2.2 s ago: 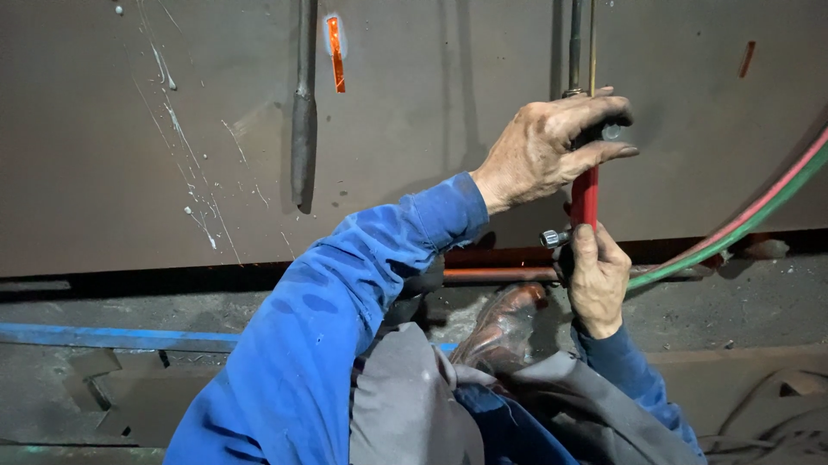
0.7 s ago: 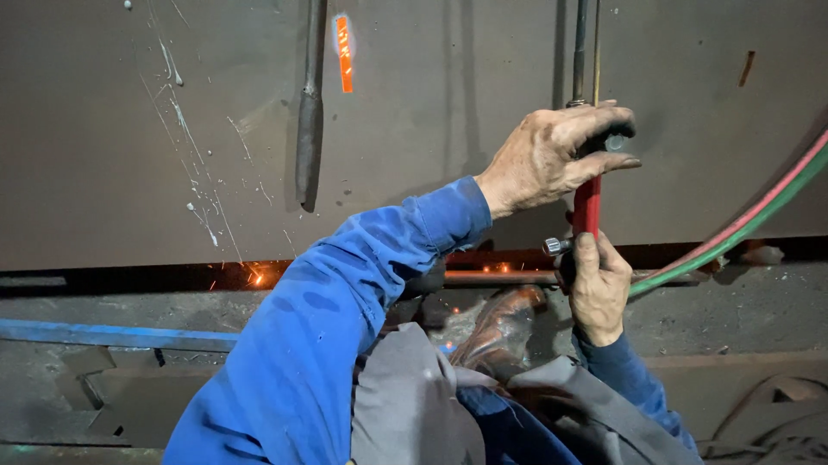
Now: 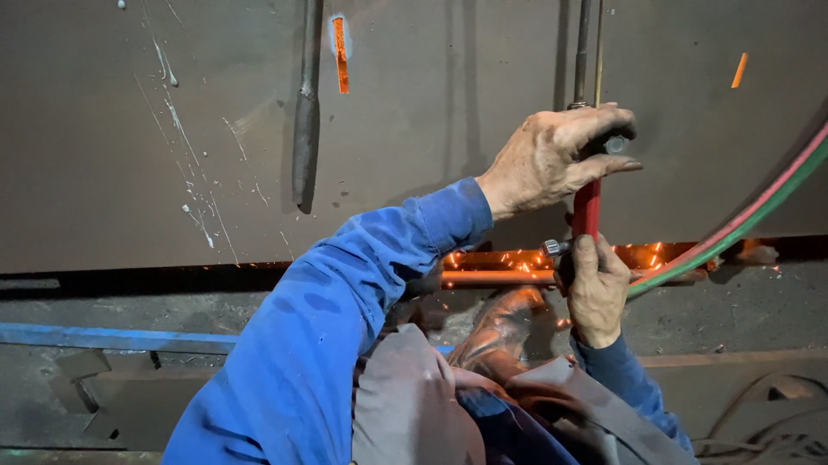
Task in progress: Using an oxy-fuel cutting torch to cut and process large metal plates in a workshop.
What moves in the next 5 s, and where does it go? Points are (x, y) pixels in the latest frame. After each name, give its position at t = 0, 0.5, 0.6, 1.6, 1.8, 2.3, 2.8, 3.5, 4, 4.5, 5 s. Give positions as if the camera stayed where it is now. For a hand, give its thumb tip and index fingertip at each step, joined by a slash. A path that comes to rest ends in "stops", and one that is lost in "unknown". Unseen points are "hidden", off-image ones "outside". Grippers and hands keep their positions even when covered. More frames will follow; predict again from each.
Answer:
left hand: (627, 173)/(626, 120) (627, 172)/(626, 119) (626, 173)/(626, 121) (634, 173)/(630, 122) (632, 172)/(630, 120) (632, 171)/(635, 119) (639, 171)/(636, 119) stops
right hand: (585, 237)/(568, 224) (584, 237)/(569, 225) (584, 239)/(567, 226) (585, 238)/(568, 235) (585, 240)/(567, 234) (585, 239)/(568, 231) (589, 237)/(570, 245) (587, 237)/(570, 229) (590, 238)/(571, 238) (590, 239)/(572, 225) (589, 240)/(571, 242)

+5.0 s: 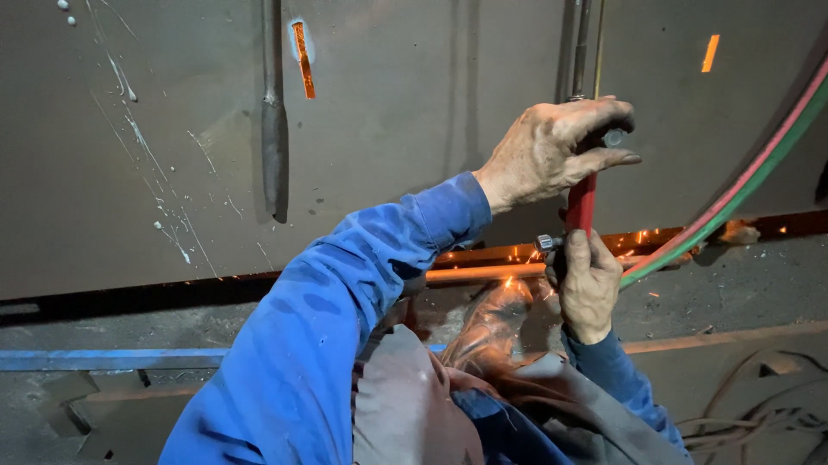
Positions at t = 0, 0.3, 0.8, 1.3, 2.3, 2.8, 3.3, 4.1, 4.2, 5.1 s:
red-handled cutting torch: (583, 182) (584, 183) (585, 182) (587, 182) (588, 183) (588, 183) (589, 185) (592, 198) (593, 196) (590, 175)
metal chipping hammer: (272, 78) (272, 78) (272, 78) (272, 78) (272, 78) (272, 78) (272, 78) (272, 78) (272, 78) (248, 8)
left hand: (628, 166)/(623, 116) (627, 165)/(626, 115) (629, 164)/(627, 117) (632, 164)/(628, 118) (635, 166)/(632, 118) (637, 165)/(632, 120) (638, 166)/(633, 124) (633, 172)/(661, 130) (633, 179)/(669, 124) (257, 130)/(246, 119)
right hand: (578, 234)/(560, 237) (579, 233)/(558, 232) (577, 232)/(558, 237) (578, 231)/(559, 223) (580, 231)/(561, 240) (581, 234)/(563, 230) (580, 234)/(563, 231) (581, 239)/(571, 217) (580, 239)/(570, 218) (574, 253)/(566, 226)

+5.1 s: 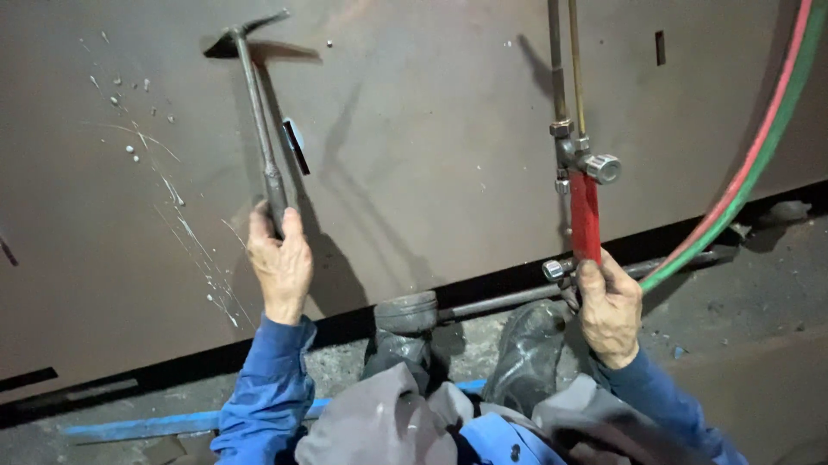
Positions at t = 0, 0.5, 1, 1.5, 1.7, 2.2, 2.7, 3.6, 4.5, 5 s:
red-handled cutting torch: (583, 185) (594, 190) (597, 193) (609, 186) (610, 190) (621, 184) (618, 186) (617, 179) (587, 182) (577, 198)
metal chipping hammer: (261, 132) (354, 23) (305, 19) (272, 7) (319, 17) (282, 12) (347, 11) (339, 8) (365, 144) (365, 144)
left hand: (287, 212)/(281, 206) (327, 74)/(305, 101) (288, 63)/(256, 84) (283, 15)/(269, 13) (307, 56)/(269, 64) (289, 33)/(268, 49) (335, 40)/(297, 46) (326, 35)/(283, 46) (507, 217)/(499, 141) (599, 196)/(606, 136)
right hand: (585, 263)/(576, 239) (591, 267)/(584, 244) (597, 264)/(589, 240) (604, 258)/(593, 236) (610, 257)/(599, 237) (609, 259)/(595, 233) (611, 257)/(595, 232) (609, 254)/(594, 229) (590, 260)/(579, 242) (581, 257)/(570, 246)

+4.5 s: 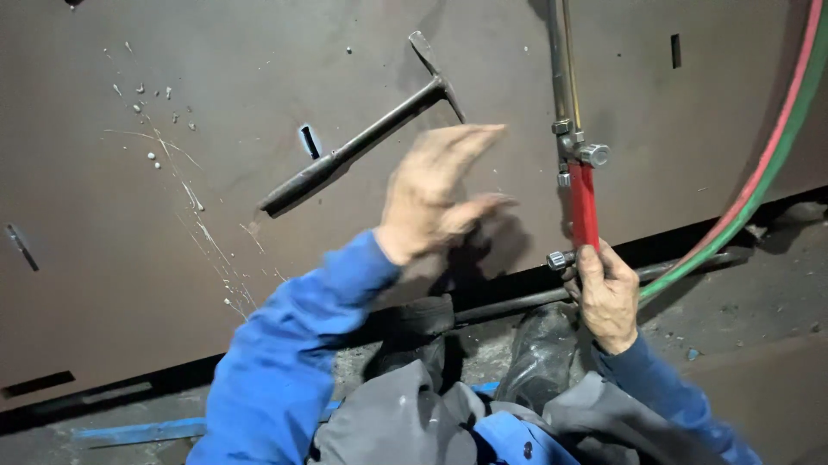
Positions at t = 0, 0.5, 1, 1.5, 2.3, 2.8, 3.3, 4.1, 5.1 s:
red-handled cutting torch: (581, 174) (570, 188) (569, 192) stops
left hand: (503, 203)/(493, 130) (590, 183)/(596, 125) (590, 173)/(590, 138) (584, 174)/(585, 137) (593, 174)/(588, 141) (588, 171)/(582, 138) (586, 173)/(581, 138) (585, 173)/(580, 138) (579, 174)/(577, 139)

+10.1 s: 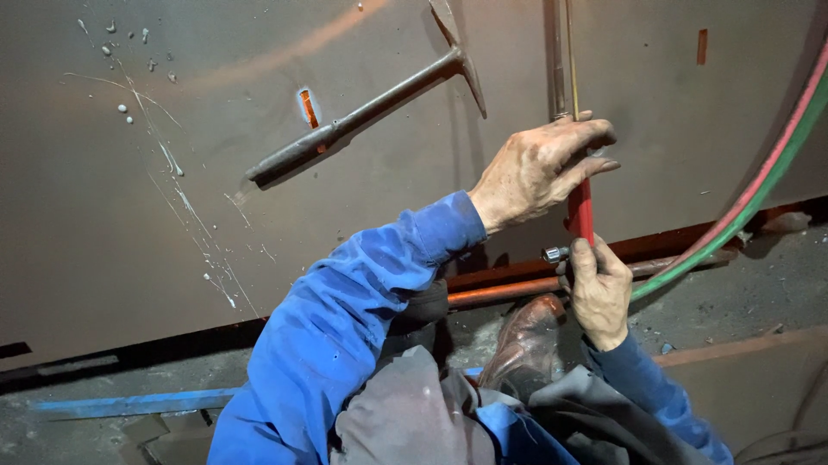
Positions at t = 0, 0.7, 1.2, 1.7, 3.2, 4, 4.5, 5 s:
red-handled cutting torch: (581, 189) (581, 189) (582, 188) (583, 187) (583, 186) (588, 191) (625, 178) (650, 172)
metal chipping hammer: (366, 108) (366, 108) (366, 108) (366, 108) (366, 108) (366, 108) (381, 95) outside
left hand: (607, 170)/(606, 132) (606, 170)/(606, 132) (608, 166)/(607, 128) (608, 166)/(609, 128) (610, 164)/(610, 125) (617, 170)/(633, 132) (339, 142)/(303, 101) outside
right hand: (579, 243)/(569, 232) (579, 243)/(565, 239) (579, 243)/(564, 247) (580, 241)/(567, 234) (580, 240)/(571, 227) (583, 246)/(572, 232) (610, 256)/(600, 232) (623, 250)/(609, 219)

